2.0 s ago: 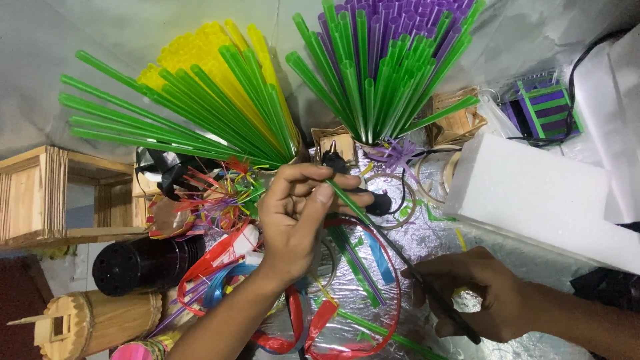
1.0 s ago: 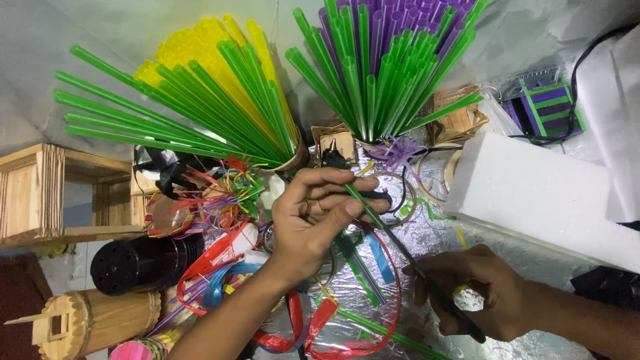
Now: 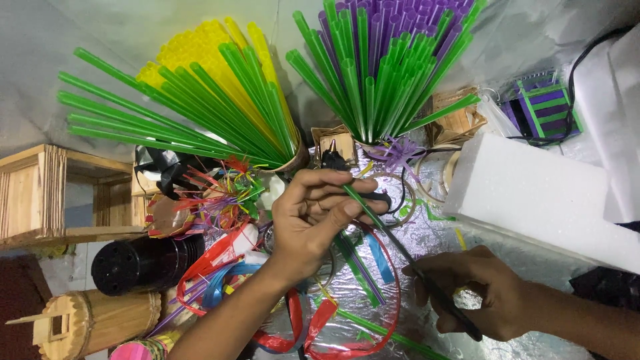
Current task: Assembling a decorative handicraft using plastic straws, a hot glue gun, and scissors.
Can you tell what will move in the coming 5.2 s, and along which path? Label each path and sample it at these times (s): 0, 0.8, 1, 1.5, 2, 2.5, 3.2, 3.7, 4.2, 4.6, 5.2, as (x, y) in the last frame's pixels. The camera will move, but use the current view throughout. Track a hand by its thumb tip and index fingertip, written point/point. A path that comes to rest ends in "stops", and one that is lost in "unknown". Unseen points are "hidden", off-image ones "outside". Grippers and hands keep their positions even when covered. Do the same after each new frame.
short green straw piece: (364, 206) (367, 207) (367, 207) (372, 211) (372, 212) (377, 216) stops
left hand: (357, 207)/(348, 184) (353, 202)/(350, 186) (352, 202)/(351, 186) (357, 205)/(357, 191) (355, 204)/(358, 193) (360, 208)/(363, 193) stops
right hand: (438, 329)/(416, 262) (438, 325)/(414, 262) (437, 325)/(415, 261) (435, 325)/(414, 261) (435, 325)/(414, 261) (434, 322)/(412, 263) (433, 323)/(411, 262) (432, 322)/(412, 260) stops

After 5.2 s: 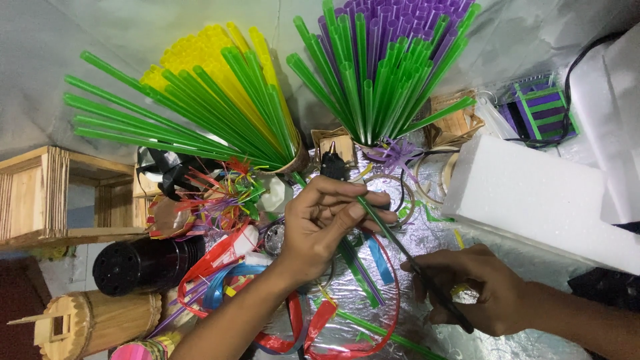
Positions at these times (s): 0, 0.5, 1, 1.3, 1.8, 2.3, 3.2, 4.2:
short green straw piece: (375, 216) (377, 217) (377, 217) (377, 217) (376, 216) (376, 216) (368, 212) (358, 204)
left hand: (360, 209)/(363, 194) (364, 211)/(366, 197) (361, 209)/(365, 195) (362, 209)/(365, 195) (362, 209)/(365, 195) (361, 209)/(365, 195) (347, 197)/(349, 187) (336, 188)/(341, 176)

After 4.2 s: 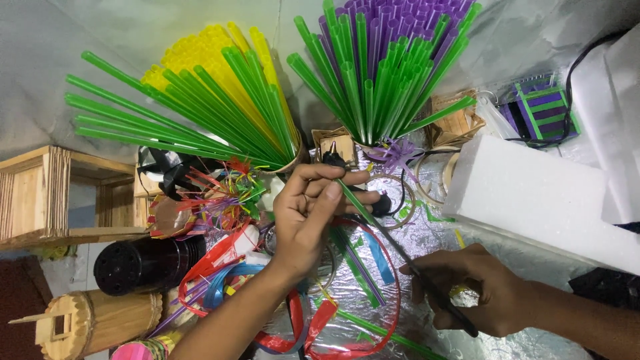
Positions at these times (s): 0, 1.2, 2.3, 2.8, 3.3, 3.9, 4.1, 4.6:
short green straw piece: (358, 204) (362, 202) (361, 203) (364, 204) (364, 204) (366, 206) (365, 205) (370, 210)
left hand: (336, 188)/(341, 176) (354, 200)/(348, 177) (346, 196)/(345, 180) (350, 198)/(349, 183) (349, 197)/(349, 181) (351, 198)/(352, 183) (344, 195)/(351, 182) (349, 199)/(355, 187)

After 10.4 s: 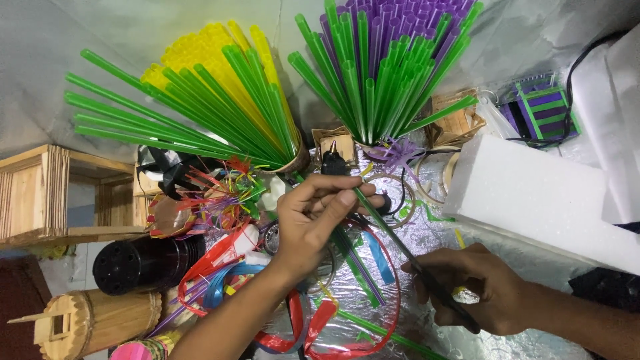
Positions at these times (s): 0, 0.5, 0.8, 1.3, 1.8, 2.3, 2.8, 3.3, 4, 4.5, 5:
left hand: (352, 198)/(358, 185) (352, 197)/(358, 185) (356, 201)/(364, 188) (363, 204)/(370, 189) (368, 205)/(368, 182) (364, 202)/(365, 183) (363, 202)/(365, 184) (365, 203)/(364, 185) (368, 207)/(366, 185) (362, 201)/(356, 182) (347, 193)/(346, 185)

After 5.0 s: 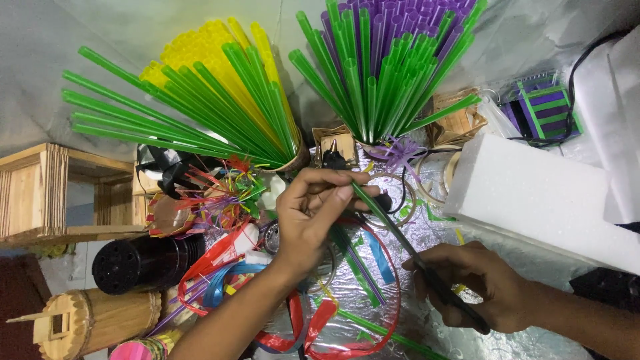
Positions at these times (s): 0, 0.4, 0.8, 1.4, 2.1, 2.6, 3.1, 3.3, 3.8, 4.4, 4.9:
short green straw piece: (372, 204) (367, 201) (361, 196) (355, 192) (369, 203) (368, 203) (371, 204) (371, 204) (371, 203) (375, 205) (376, 206)
left hand: (348, 192)/(347, 184) (343, 188)/(346, 181) (336, 182)/(337, 175) (330, 178)/(332, 170) (344, 187)/(345, 181) (348, 188)/(349, 179) (355, 193)/(351, 183) (353, 192)/(352, 182) (350, 189)/(352, 181) (354, 192)/(356, 184) (357, 195)/(361, 184)

